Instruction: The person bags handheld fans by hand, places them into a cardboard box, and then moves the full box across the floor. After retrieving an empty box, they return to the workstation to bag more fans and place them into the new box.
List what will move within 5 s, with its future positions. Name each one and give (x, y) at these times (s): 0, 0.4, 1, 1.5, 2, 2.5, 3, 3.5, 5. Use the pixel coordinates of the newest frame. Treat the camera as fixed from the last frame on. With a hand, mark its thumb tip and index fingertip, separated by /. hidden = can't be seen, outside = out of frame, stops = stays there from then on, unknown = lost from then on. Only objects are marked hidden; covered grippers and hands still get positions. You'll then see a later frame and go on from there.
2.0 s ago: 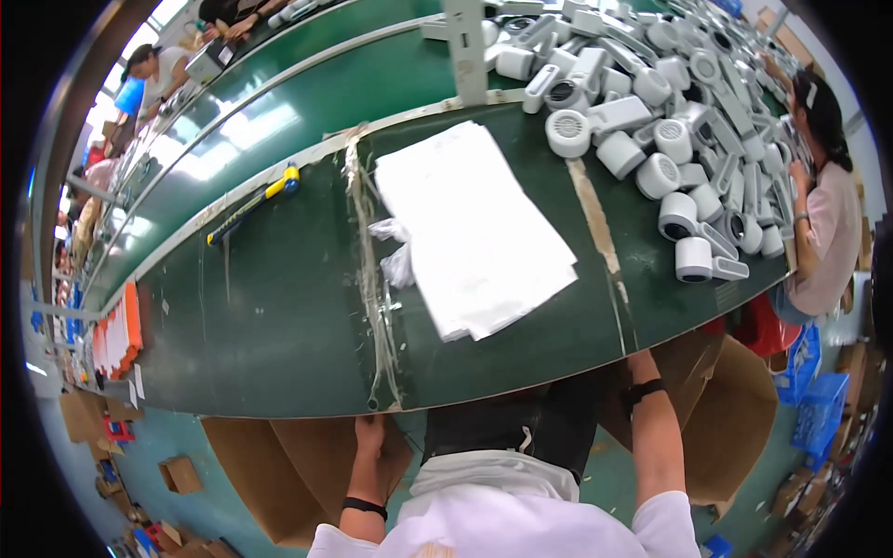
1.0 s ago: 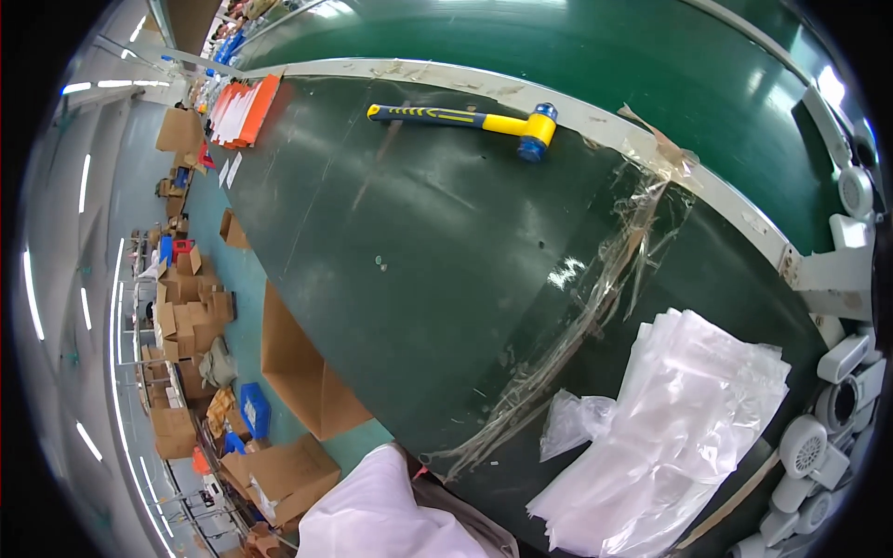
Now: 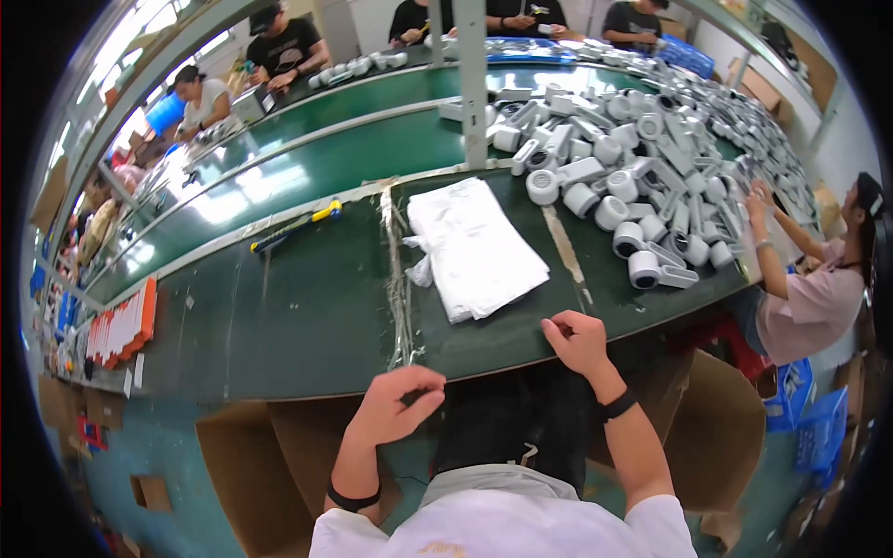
white handheld fan: (656, 272) (656, 272) (674, 276) (578, 273) (567, 264) (554, 254) (555, 238) (573, 306) (439, 288)
clear plastic bag: hidden hidden hidden hidden (482, 236) (483, 237) (487, 238) (495, 235) (441, 297)
left hand: (438, 397)/(440, 387) (459, 339)/(459, 323) (505, 312)/(492, 291) (516, 295)/(503, 266) (503, 286)/(499, 276) (495, 270)/(493, 265) (478, 260)/(482, 257) (492, 252)/(497, 256) (459, 308)/(461, 289)
right hand: (547, 321)/(554, 324) (672, 293)/(680, 272) (665, 298)/(671, 282) (559, 302)/(566, 282) unknown

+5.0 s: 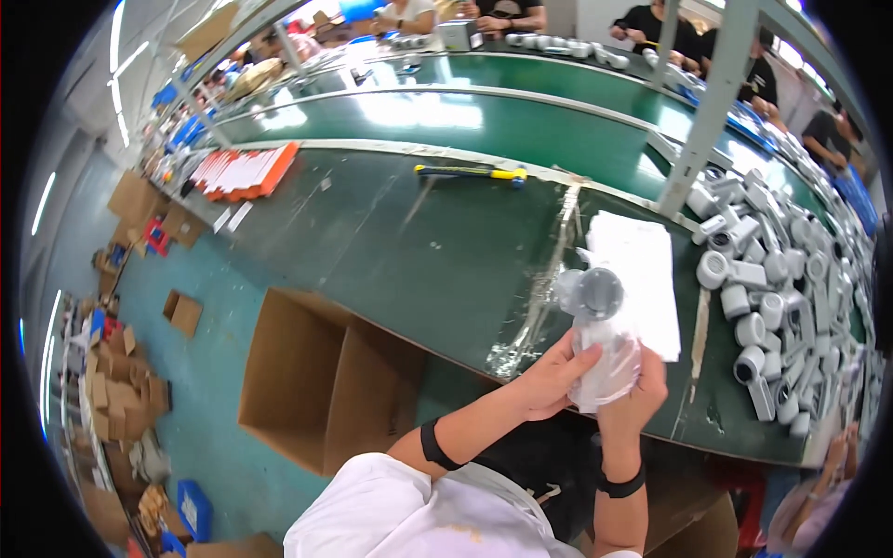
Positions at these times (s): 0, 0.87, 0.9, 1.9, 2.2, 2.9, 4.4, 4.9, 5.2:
white handheld fan: (599, 321) (461, 227) (455, 231) stops
white handheld fan: (754, 377) (754, 377) (754, 377) (748, 396) (712, 382) (678, 393) (710, 343) (671, 412) (646, 390)
clear plastic bag: (597, 332) (460, 230) (454, 236) stops
left hand: (596, 342)/(603, 324) (459, 264)/(442, 243) (465, 278)/(452, 256) (622, 352)/(624, 343) (628, 330)/(627, 324) (634, 314)/(635, 307) (633, 332)/(639, 326) (647, 331)/(649, 329) (644, 334)/(653, 332)
right hand: (625, 348)/(629, 337) (656, 408)/(653, 406) (673, 412)/(670, 410) (728, 414)/(732, 409) (689, 402)/(695, 391) (653, 416)/(659, 403) (670, 357)/(685, 350) (666, 439)/(688, 394) (652, 418)/(663, 361)

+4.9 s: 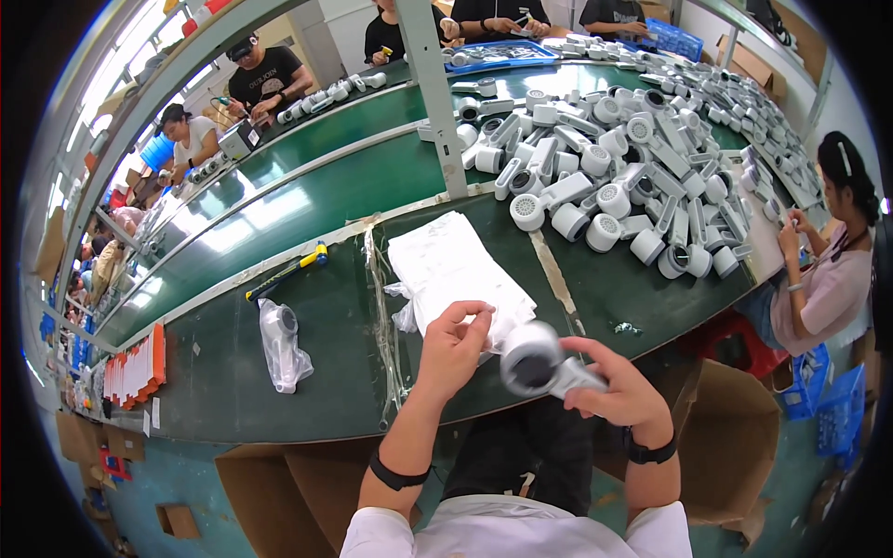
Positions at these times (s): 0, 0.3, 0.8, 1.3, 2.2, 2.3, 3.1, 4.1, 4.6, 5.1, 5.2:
white handheld fan: (554, 367) (520, 363) (519, 365) (509, 346) (488, 322) (489, 323) (457, 317) (269, 348) stops
clear plastic bag: (465, 290) (469, 290) (469, 292) (466, 296) (462, 304) (463, 304) (454, 324) (270, 353) stops
left hand: (486, 314)/(489, 310) (482, 320)/(491, 312) (477, 317)/(482, 309) (470, 324)/(477, 320) (487, 346)/(492, 335) (491, 349)/(497, 338) (466, 339)/(461, 312) (271, 369)/(255, 369) (449, 351)/(442, 328) (486, 342)/(479, 328) (489, 346)/(481, 332)
right hand: (569, 390)/(566, 338) (543, 381)/(525, 326) (546, 382)/(533, 324) (526, 371)/(510, 328) (507, 358)/(536, 294) (507, 357)/(537, 293) (496, 329)/(481, 317) (497, 392)/(497, 387) (611, 310)/(613, 298) (665, 225)/(661, 223) (665, 227)/(662, 228)

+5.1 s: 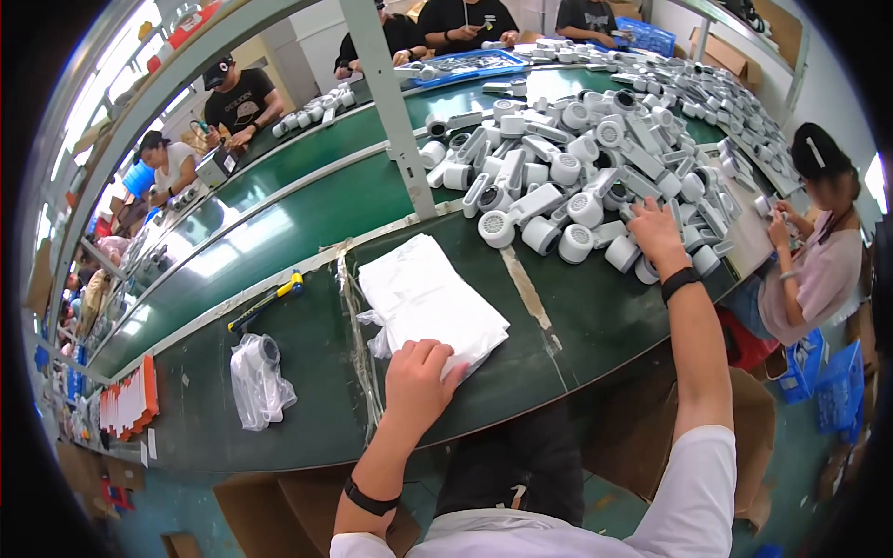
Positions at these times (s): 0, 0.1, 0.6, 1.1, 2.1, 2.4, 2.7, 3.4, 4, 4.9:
white handheld fan: (628, 246) (627, 244) (595, 286) (510, 322) (523, 319) (511, 328) (534, 330) (500, 393) (486, 351) (452, 347)
clear plastic bag: hidden hidden (434, 307) (431, 312) (436, 317) (431, 316) (437, 317) (438, 318) (457, 330) (452, 353)
left hand: (459, 365)/(451, 351) (463, 367)/(453, 355) (452, 344)/(448, 342) (464, 350)/(465, 346) (459, 343)/(466, 342) (466, 340)/(476, 337) (446, 330)/(461, 333) (473, 351)/(478, 348) (495, 365)/(491, 352) (442, 363)/(465, 346)
right hand: (638, 228)/(634, 225) (638, 230)/(636, 231) (591, 305)/(594, 292) (476, 354)/(497, 329) (497, 351)/(519, 325) (487, 360)/(510, 330) (508, 355)/(527, 335) (512, 402)/(493, 352) (490, 369)/(513, 327) (475, 362)/(472, 345)

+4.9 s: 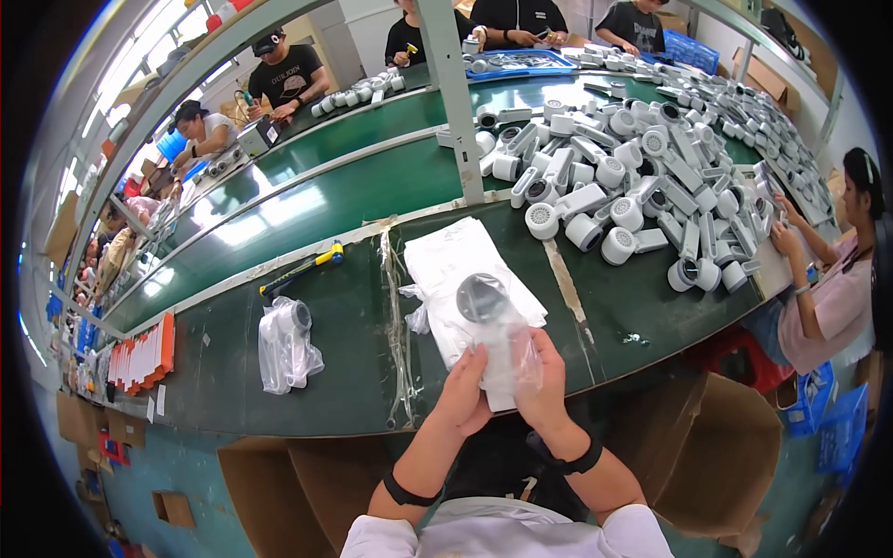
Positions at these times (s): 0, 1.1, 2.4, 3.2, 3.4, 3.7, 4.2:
white handheld fan: (493, 326) (316, 329) (257, 364) stops
white handheld fan: (631, 209) (631, 209) (631, 209) (658, 206) (618, 286) (571, 346) (520, 383)
clear plastic bag: (493, 332) (317, 331) (257, 366) stops
left hand: (479, 343)/(501, 330) (339, 364)/(329, 360) (454, 362)/(454, 333) (494, 351)/(484, 344) (490, 345)/(484, 339) (482, 328)/(480, 322) (478, 319)/(480, 308)
right hand: (513, 344)/(511, 328) (487, 399)/(488, 376) (654, 234)/(652, 210) (658, 228)/(663, 221) (620, 310)/(621, 298) (552, 367)/(554, 355) (529, 390)/(535, 349)

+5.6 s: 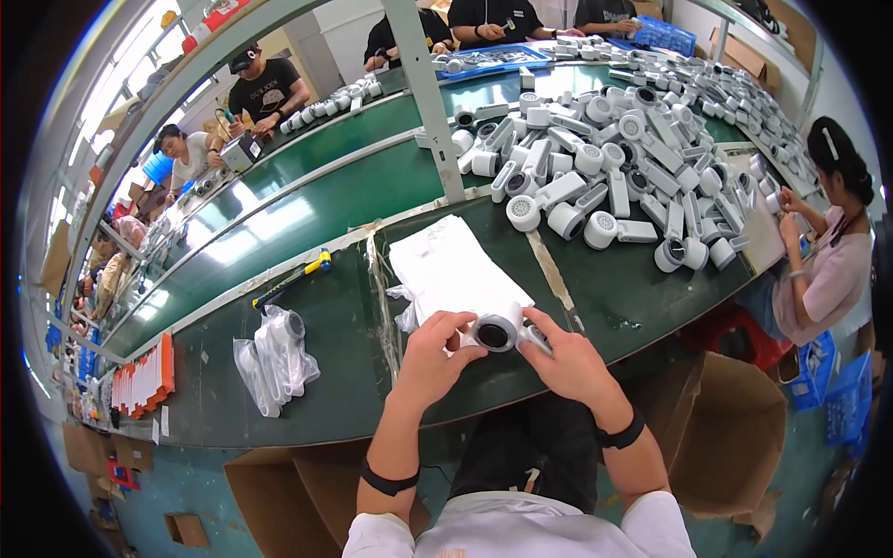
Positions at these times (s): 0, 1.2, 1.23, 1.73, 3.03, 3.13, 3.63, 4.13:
white handheld fan: (512, 332) (485, 324) (485, 323) (506, 298) (221, 381) (215, 392) (239, 390) (239, 390)
clear plastic bag: (465, 290) (462, 304) (463, 304) (502, 304) (221, 383) (217, 395) (239, 392) (239, 392)
left hand: (477, 347)/(478, 324) (490, 335)/(494, 324) (499, 343)/(507, 331) (501, 372)/(504, 359) (252, 402)/(244, 405) (238, 411)/(228, 416) (251, 408)/(237, 407) (453, 361)/(450, 340)
right hand: (523, 350)/(526, 315) (501, 339)/(520, 282) (502, 339)/(518, 282) (510, 312)/(505, 297) (485, 393)/(484, 384) (486, 388)/(486, 380) (492, 386)/(492, 379) (615, 273)/(620, 259)

